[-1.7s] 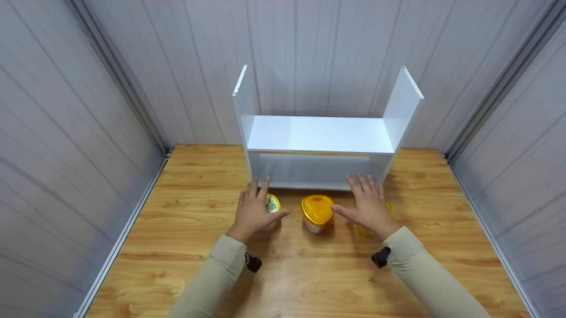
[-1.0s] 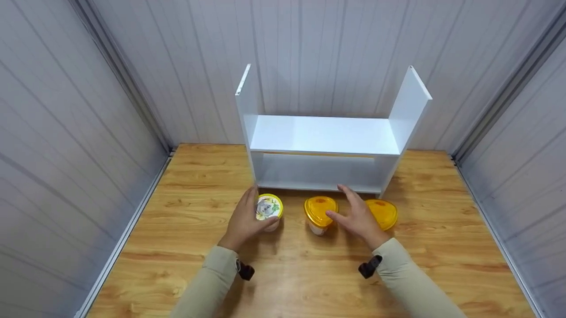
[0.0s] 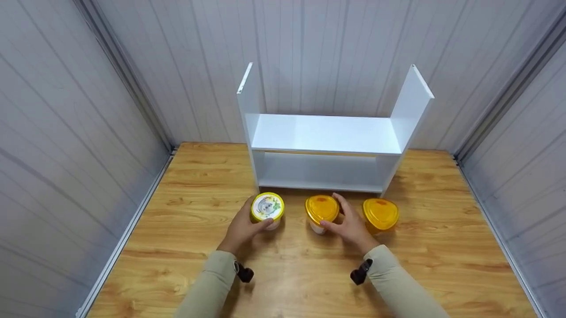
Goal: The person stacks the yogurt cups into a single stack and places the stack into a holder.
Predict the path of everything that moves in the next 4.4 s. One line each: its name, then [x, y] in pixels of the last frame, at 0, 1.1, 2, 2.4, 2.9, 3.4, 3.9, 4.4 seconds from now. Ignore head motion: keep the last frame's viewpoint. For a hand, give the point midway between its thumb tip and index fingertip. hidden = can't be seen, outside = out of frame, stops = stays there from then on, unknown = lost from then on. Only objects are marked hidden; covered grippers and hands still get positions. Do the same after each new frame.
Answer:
yogurt cup with round printed lid: [269, 211] [270, 211] [276, 211] stops
white yogurt cup with triangular orange lid: [322, 214] [321, 214] [322, 213] [322, 213] [322, 213] [322, 209] [320, 203] [316, 197]
right hand: [324, 205] [324, 208] [324, 208] [324, 209] [323, 207] [324, 203] [323, 197] [318, 192]

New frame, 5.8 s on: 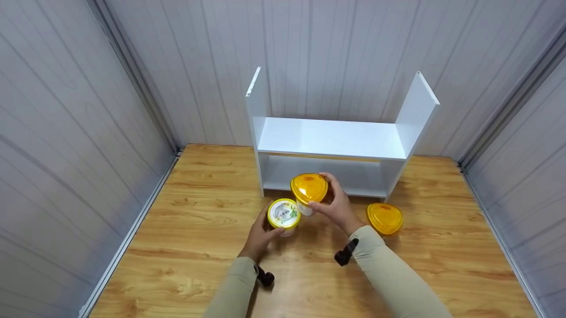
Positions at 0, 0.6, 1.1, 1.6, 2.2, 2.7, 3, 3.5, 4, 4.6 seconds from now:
white yogurt cup with triangular orange lid: [309, 193] [301, 193] [297, 194] [294, 196] [290, 198] [287, 199] [287, 199] stops
right hand: [311, 187] [304, 187] [299, 189] [295, 190] [291, 191] stops

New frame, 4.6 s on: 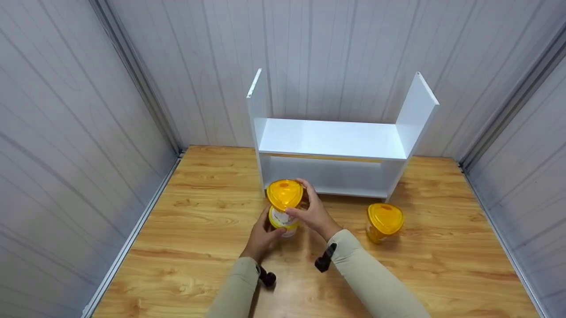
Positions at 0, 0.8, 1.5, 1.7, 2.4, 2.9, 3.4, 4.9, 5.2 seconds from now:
right hand: [288, 192] [289, 193] [309, 186] [319, 186] [352, 188] [372, 190] [385, 195] [386, 214] [386, 215]

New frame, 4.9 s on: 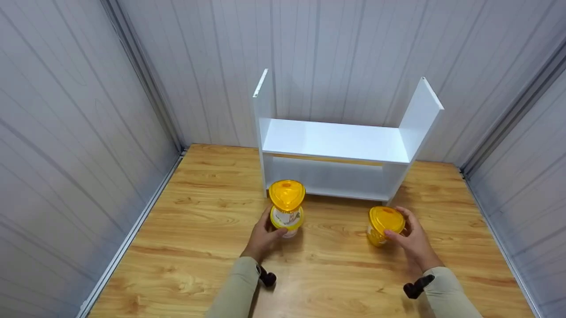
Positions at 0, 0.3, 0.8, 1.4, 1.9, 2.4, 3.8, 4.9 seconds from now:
yellow yogurt cup with triangular orange lid: [385, 225] [385, 226] [385, 226] [383, 225] [378, 221] [372, 217] [361, 209] [351, 196]
right hand: [388, 217] [388, 218] [387, 219] [384, 217] [380, 213] [376, 209] [365, 200] [355, 187]

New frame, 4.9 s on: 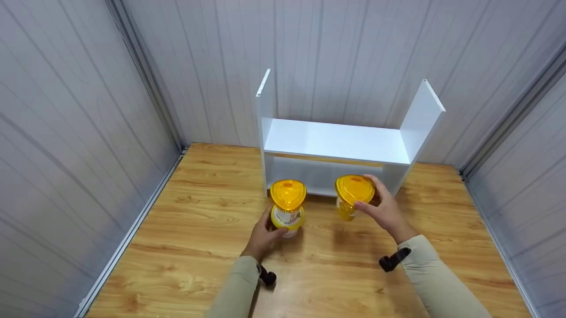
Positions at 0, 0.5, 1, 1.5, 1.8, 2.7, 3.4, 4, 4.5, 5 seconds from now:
yellow yogurt cup with triangular orange lid: [353, 196] [346, 191] [341, 187] [335, 183] [333, 181] [324, 173] [312, 170] [304, 169] [297, 170] [294, 171]
right hand: [356, 187] [349, 182] [343, 177] [339, 171] [335, 168] [327, 161] [315, 158] [307, 157] [300, 158] [295, 158]

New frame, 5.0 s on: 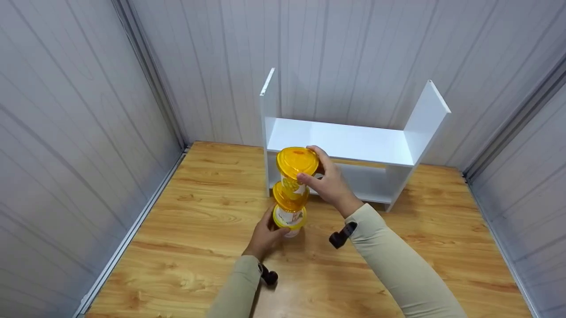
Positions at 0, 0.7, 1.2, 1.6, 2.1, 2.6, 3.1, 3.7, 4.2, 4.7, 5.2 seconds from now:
right hand: [299, 158] [294, 160] [294, 161] [299, 159] [323, 157] [346, 159] [367, 161] [389, 162] [407, 165] [415, 165] [415, 161]

